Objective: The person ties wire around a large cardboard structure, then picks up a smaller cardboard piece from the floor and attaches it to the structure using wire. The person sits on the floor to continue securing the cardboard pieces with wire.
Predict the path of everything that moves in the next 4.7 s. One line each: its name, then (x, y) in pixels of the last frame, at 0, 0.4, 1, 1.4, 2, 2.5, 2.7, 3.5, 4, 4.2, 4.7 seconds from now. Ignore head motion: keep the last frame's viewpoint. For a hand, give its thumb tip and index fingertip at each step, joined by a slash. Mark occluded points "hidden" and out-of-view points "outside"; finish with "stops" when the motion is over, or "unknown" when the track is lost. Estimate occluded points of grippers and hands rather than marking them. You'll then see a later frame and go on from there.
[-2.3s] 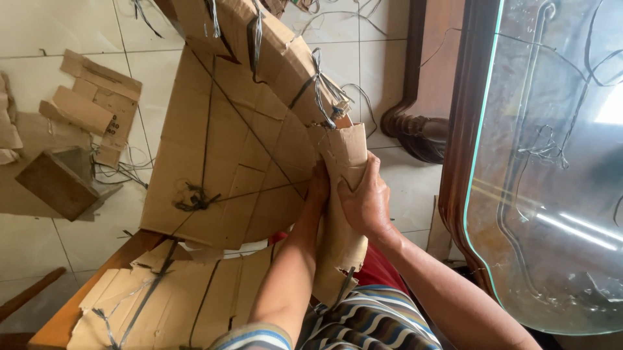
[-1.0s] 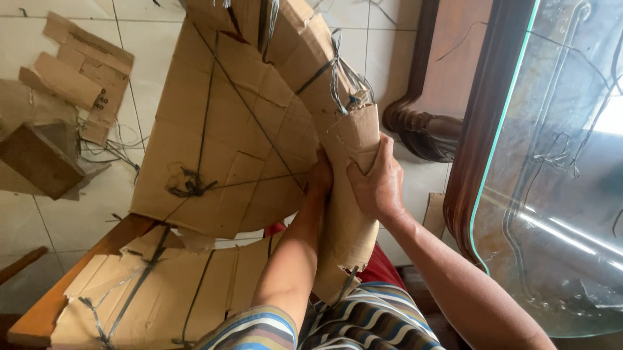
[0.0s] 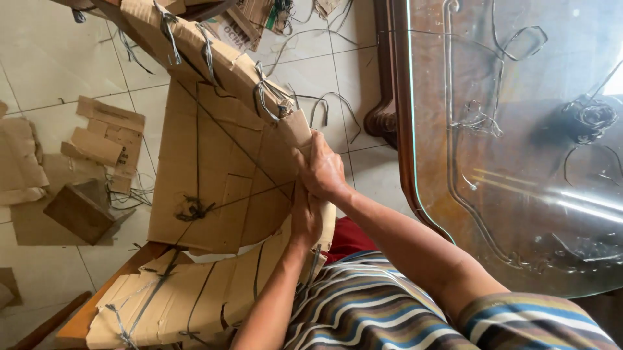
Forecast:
left hand: (311, 187)/(303, 160) (326, 180)/(303, 155) (329, 185)/(300, 162) (331, 186)/(303, 165) (327, 188)/(308, 173) (326, 193)/(299, 173) (325, 193)/(302, 173) (323, 195)/(303, 174) (324, 194)/(304, 172) (318, 189)/(294, 167) (316, 185)/(297, 165)
right hand: (294, 153)/(306, 137) (295, 150)/(305, 135) (295, 155)/(306, 139) (294, 156)/(306, 137) (300, 162)/(312, 137) (341, 167)/(331, 157) (367, 209)/(362, 206) (366, 249)/(365, 244) (366, 271)/(365, 268) (365, 276)/(362, 272) (370, 292)/(368, 288)

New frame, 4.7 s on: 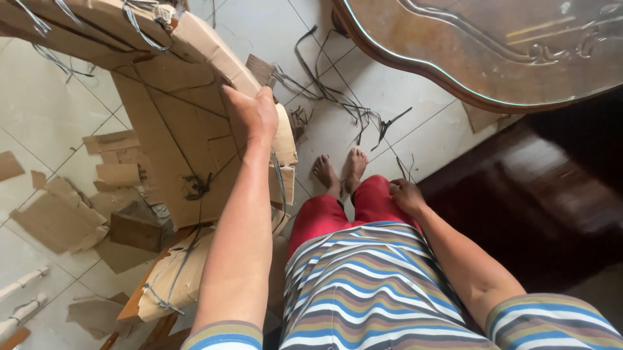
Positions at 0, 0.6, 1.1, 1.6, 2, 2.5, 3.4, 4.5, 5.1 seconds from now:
folded cardboard piece: (248, 86) (248, 87) (244, 88) (244, 93) (252, 112) (243, 92) (238, 90) stops
grey tying string: (321, 89) (321, 89) (321, 89) (321, 89) (324, 106) (326, 102) (59, 213) outside outside
left hand: (265, 93)/(237, 82) (267, 95)/(241, 85) (271, 94)/(230, 85) (269, 100)/(227, 90) (265, 100)/(252, 99) (262, 98)/(244, 94) (263, 96)/(230, 85) (224, 98)/(237, 107) (236, 114)/(246, 110)
right hand: (389, 185)/(390, 184) (382, 176)/(382, 173) (361, 163)/(361, 162) (341, 122)/(341, 124) (332, 117)/(330, 115) (336, 111)/(334, 109) (263, 148)/(243, 93) (265, 95)/(241, 100) (249, 102)/(211, 98)

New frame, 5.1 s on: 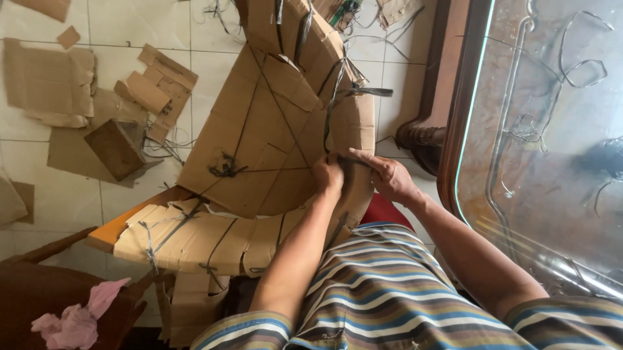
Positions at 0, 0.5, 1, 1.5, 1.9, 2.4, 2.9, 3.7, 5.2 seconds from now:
folded cardboard piece: (354, 146) (357, 148) (362, 142) (367, 137) (370, 137) (370, 137) (370, 137) (377, 120) (378, 139)
grey tying string: (336, 151) (346, 141) (363, 144) (391, 123) (400, 127) (390, 133) (380, 147) (387, 145) (405, 156)
left hand: (333, 156)/(338, 158) (335, 151)/(337, 157) (335, 144)/(334, 146) (347, 138)/(349, 141) (354, 147)/(350, 148) (339, 151)/(331, 146) (339, 155)/(331, 144) (381, 153)/(385, 131) (371, 160)/(369, 162)
right hand: (372, 170)/(350, 147) (363, 164)/(352, 148) (368, 170)/(367, 140) (372, 165)/(375, 138) (392, 138)/(385, 139) (368, 119)/(366, 134) (366, 136)/(357, 140) (379, 146)/(371, 150) (388, 170)/(389, 178)

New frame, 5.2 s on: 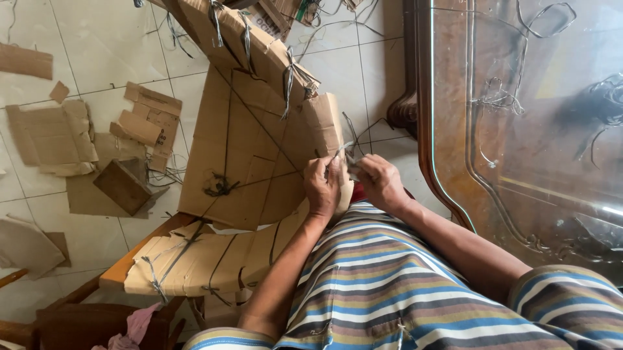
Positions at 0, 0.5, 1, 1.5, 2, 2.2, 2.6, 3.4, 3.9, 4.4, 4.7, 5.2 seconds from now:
grey tying string: (346, 160) (332, 163) (324, 155) (323, 147) (332, 162) (334, 164) (329, 160) (326, 165) (334, 159) (338, 154) (341, 147) (340, 148)
left hand: (337, 161)/(336, 162) (340, 169)/(343, 173) (327, 154)/(334, 166) (325, 144)/(327, 155) (324, 156)/(318, 156) (344, 172)/(333, 162) (338, 169)/(334, 171) (308, 159)/(311, 175) (299, 149)/(307, 160) (332, 140)/(337, 141) (345, 158)/(347, 146) (340, 153)/(343, 155)
right hand: (354, 168)/(357, 175) (335, 166)/(339, 167) (345, 155)/(342, 151) (336, 161)/(336, 158) (340, 163)/(341, 168) (338, 165)/(338, 168) (341, 160)/(337, 161) (331, 148)/(333, 163) (361, 120)/(361, 133) (362, 126)/(361, 143) (358, 127)/(355, 144) (338, 146)/(333, 134)

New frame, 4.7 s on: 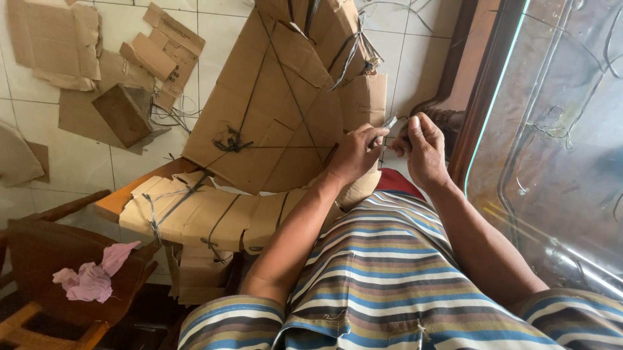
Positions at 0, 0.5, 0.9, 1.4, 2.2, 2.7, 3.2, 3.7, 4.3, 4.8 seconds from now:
grey tying string: (385, 134) (384, 134) (384, 140) (374, 135) (367, 133) (372, 144) (366, 139) stops
left hand: (383, 146)/(389, 134) (381, 139)/(383, 142) (380, 137)/(381, 139) (374, 129)/(371, 126) (366, 148)/(352, 117) (370, 147)/(370, 122) (363, 144)/(361, 146) (369, 149)/(365, 152) (338, 156)/(334, 152) (183, 216)/(140, 231)
right hand: (414, 118)/(404, 134) (385, 131)/(383, 119) (393, 141)/(395, 142) (377, 144)/(382, 138) (372, 143)/(374, 139) (374, 144)/(374, 143) (372, 143)/(371, 144) (377, 142)/(372, 144) (390, 142)/(391, 132) (354, 166)/(378, 149)

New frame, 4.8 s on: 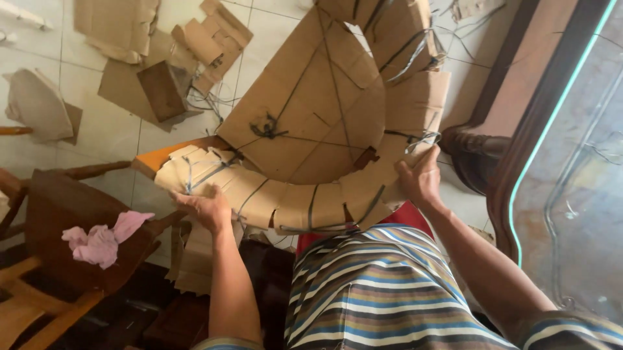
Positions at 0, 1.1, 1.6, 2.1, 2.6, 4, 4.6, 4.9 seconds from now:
cardboard-wrapped wooden chair: (316, 126) (299, 149) (295, 139) (321, 136) (288, 126) (242, 6) stops
folded cardboard piece: (414, 126) (390, 138) (341, 139) (378, 127) hidden hidden hidden hidden
grey tying string: (414, 137) (418, 132) (394, 136) (406, 129) hidden hidden hidden hidden
left hand: (220, 184)/(177, 190) (213, 208)/(207, 214) (193, 214)/(199, 212) (172, 204)/(175, 204) (128, 160)/(131, 160) outside outside outside
right hand: (398, 162)/(425, 149) (410, 157)/(453, 138) (372, 179)/(413, 167) (399, 170)/(430, 187) (319, 171)/(335, 183) (212, 42)/(224, 41) (156, 35)/(179, 48) (150, 42)/(177, 61)

